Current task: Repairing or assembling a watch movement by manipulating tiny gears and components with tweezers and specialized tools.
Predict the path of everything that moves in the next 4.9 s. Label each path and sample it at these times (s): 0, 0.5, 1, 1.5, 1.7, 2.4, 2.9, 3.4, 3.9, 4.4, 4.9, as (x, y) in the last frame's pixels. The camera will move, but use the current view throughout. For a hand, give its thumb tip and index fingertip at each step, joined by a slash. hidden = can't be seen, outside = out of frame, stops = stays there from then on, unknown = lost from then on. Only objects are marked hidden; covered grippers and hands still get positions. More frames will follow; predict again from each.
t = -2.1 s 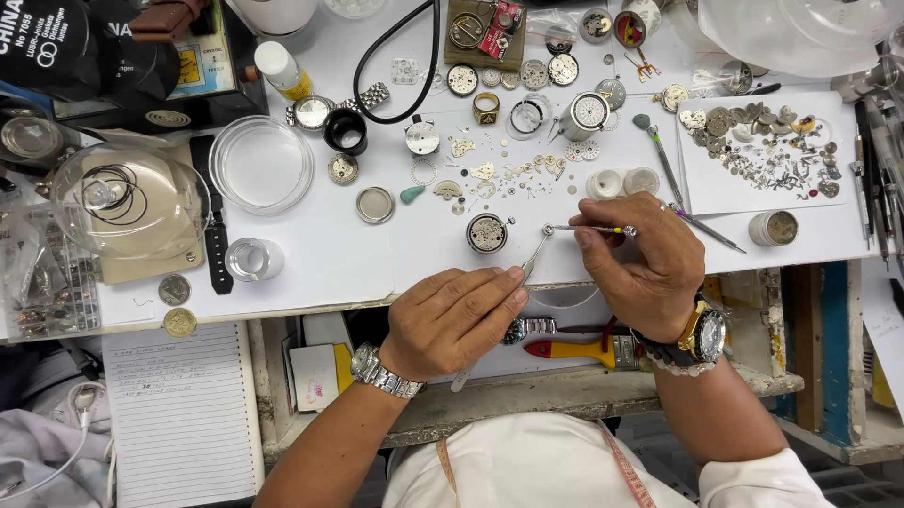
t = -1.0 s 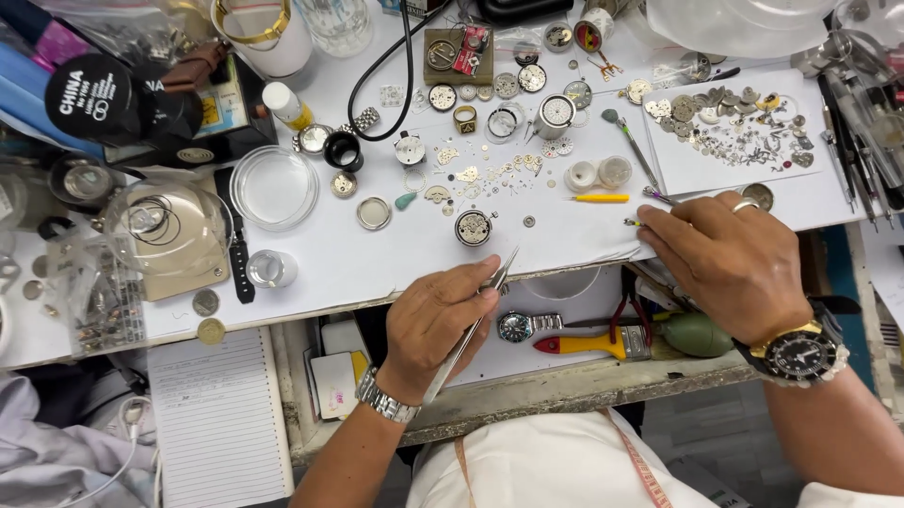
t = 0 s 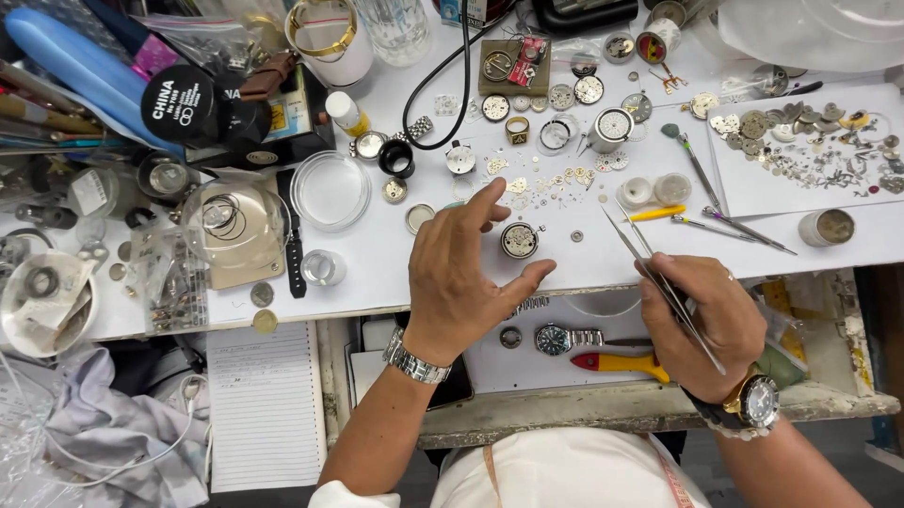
steel tweezers: (664, 289) (620, 273) (655, 268) (568, 265) (567, 264) (645, 294) (660, 291) (654, 287) (651, 297) (652, 308) (643, 309)
watch movement on round holder: (518, 240) (509, 257) (507, 247) (492, 264) (492, 265) (522, 233) stops
tiny silver disc cover: hidden hidden hidden (490, 212) (488, 213) (596, 216) (589, 213) (586, 216) (577, 231) stops
left hand: (548, 256)/(496, 189) (528, 260)/(485, 205) (524, 259)/(475, 194) (510, 267)/(475, 203) (508, 268)/(473, 202) (536, 242)/(509, 190) (544, 249)/(505, 184) stops
right hand: (647, 283)/(659, 266) (601, 260)/(606, 249) (635, 256)/(647, 244) (546, 262)/(550, 245) (545, 259)/(549, 244) (641, 291)/(629, 284) (642, 281)/(651, 273) (637, 275)/(644, 267) (633, 289)/(640, 282) (634, 299)/(639, 292) (639, 298)/(630, 302)

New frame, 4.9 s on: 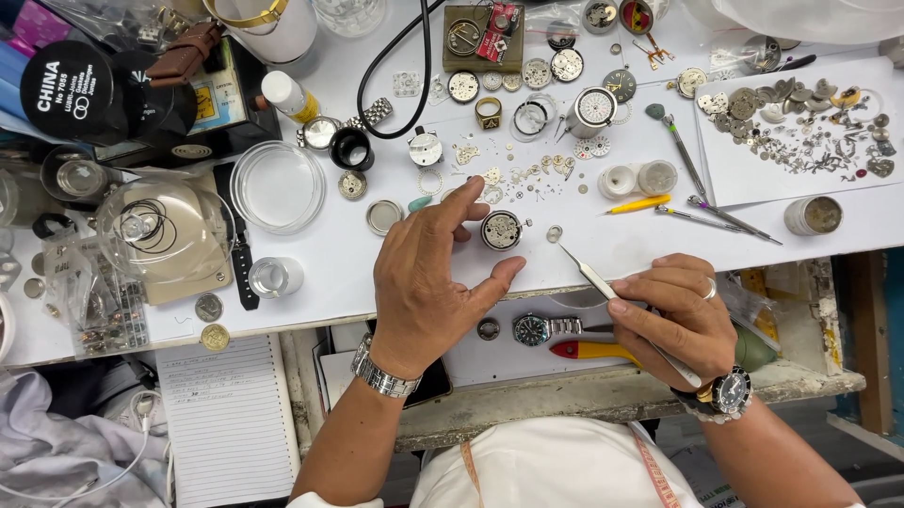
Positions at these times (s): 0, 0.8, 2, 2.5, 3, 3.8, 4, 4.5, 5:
steel tweezers: (629, 313) (629, 311) (645, 321) (613, 313) (615, 301) (672, 436) (723, 429) (737, 292) (731, 326)
clear plastic bag: hidden hidden hidden hidden hidden (818, 339) (818, 339) (818, 339) (742, 350)
left hand: (518, 254)/(476, 187) (518, 254)/(476, 188) (520, 257)/(476, 191) (522, 270)/(455, 192) (416, 325)/(414, 272) (549, 376)/(555, 353) (584, 379)/(596, 358) (573, 370)/(571, 352) (595, 391)/(594, 349)
right hand: (624, 299)/(616, 307) (624, 297)/(615, 308) (631, 316)/(634, 298) (606, 306)/(599, 302) (607, 288)/(601, 292) (651, 432)/(641, 415) (702, 412)/(682, 401) (748, 307)/(758, 295) (747, 349)/(744, 320)

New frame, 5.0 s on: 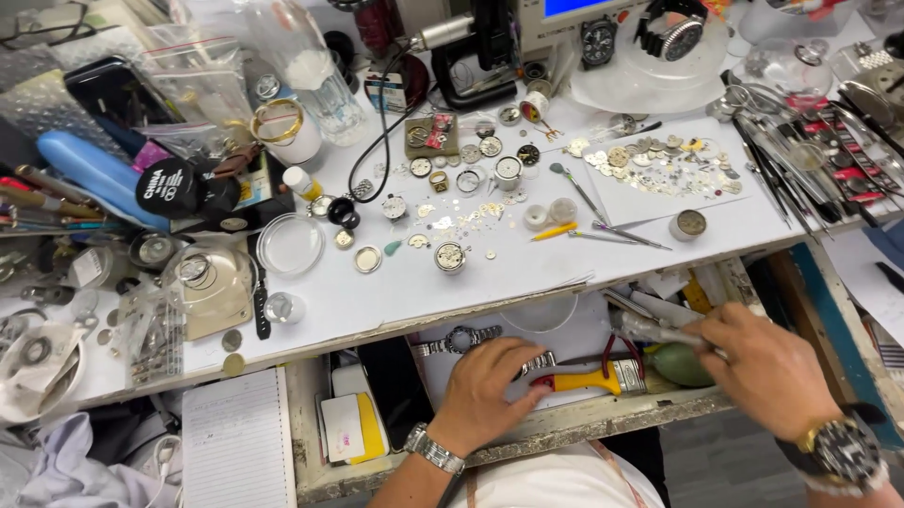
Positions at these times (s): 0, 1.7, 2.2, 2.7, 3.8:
steel tweezers: (678, 336) hidden hidden hidden (617, 375)
clear plastic bag: (650, 327) (519, 390) hidden hidden (681, 298)
left hand: (550, 390)/(542, 351) (493, 367)/(499, 352) (519, 394)/(521, 370) (526, 383)/(523, 368) (578, 382)/(566, 372)

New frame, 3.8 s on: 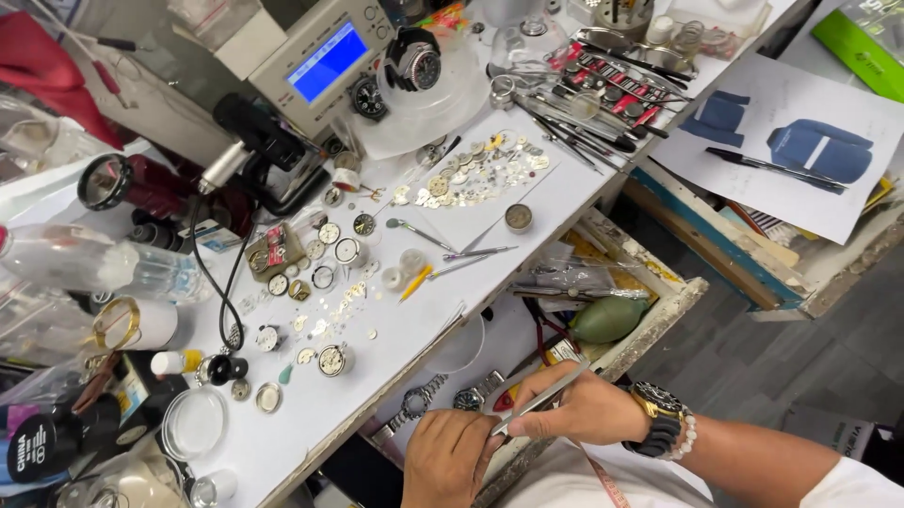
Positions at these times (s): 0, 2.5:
steel tweezers: (541, 398) outside
left hand: (500, 435)/(493, 424) (511, 414)/(501, 415)
right hand: (513, 422)/(517, 422) outside

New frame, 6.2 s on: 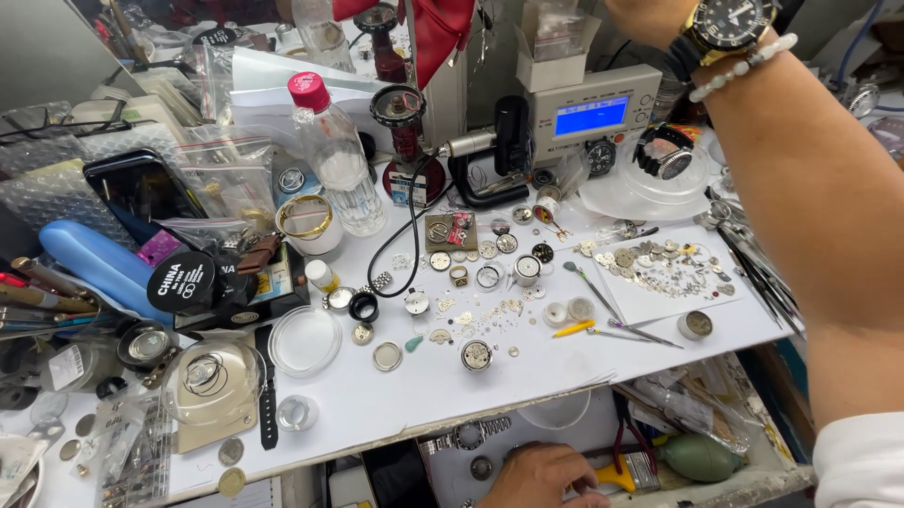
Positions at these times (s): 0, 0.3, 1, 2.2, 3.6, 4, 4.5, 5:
steel tweezers: hidden hidden (673, 442) (601, 407) (559, 506) (533, 496) outside outside
small clear pouch with round white watch part: hidden hidden (490, 490) hidden (508, 474) (508, 488) (522, 494) (511, 485)
left hand: (606, 499)/(591, 484) (609, 496)/(583, 424) (478, 470)/(477, 461) outside (476, 452)/(494, 434) (489, 478)/(497, 452) (499, 470)/(502, 460) (482, 485)/(479, 476)

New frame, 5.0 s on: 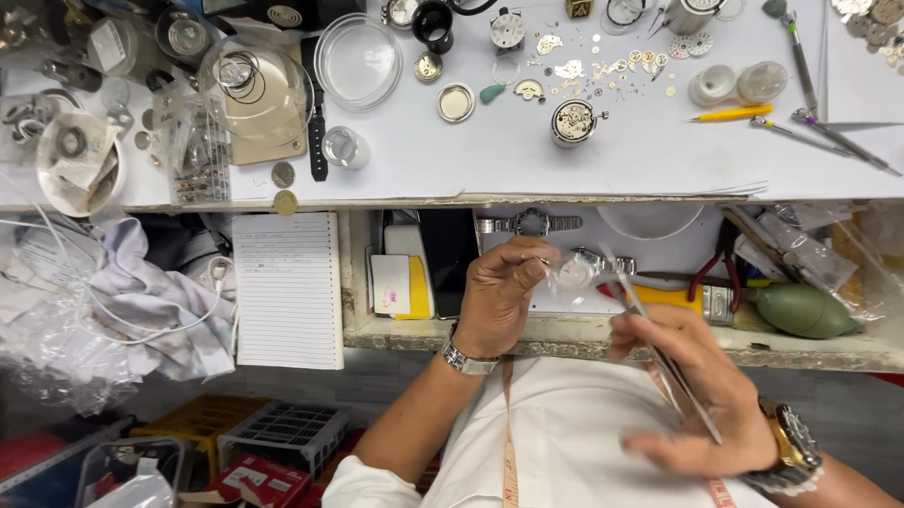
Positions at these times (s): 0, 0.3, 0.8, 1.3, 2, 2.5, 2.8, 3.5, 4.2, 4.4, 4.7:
steel tweezers: (664, 353) (626, 359) (607, 288) (603, 292) (597, 301) (595, 305) (588, 310) (584, 320) (589, 318) stops
small clear pouch with round white watch part: (572, 277) (578, 296) (583, 289) (589, 292) (589, 302) (592, 305) (591, 309) (585, 321) (591, 321) stops
left hand: (540, 268)/(539, 260) (546, 279)/(549, 266) (555, 282)/(550, 268) (562, 287)/(559, 270) (572, 297)/(579, 286) (574, 305)/(582, 290) (576, 304)/(585, 296) (572, 314)/(583, 305) (579, 314)/(585, 305) (584, 314)/(591, 303) (588, 313)/(594, 303)
right hand: (626, 442)/(638, 319) (605, 356)/(609, 376) (625, 299)/(626, 285) (619, 298)/(617, 285) (612, 304)/(612, 293) (613, 316)/(614, 301) (600, 320)/(606, 286) (603, 325)/(600, 299) (603, 328)/(606, 299) stops

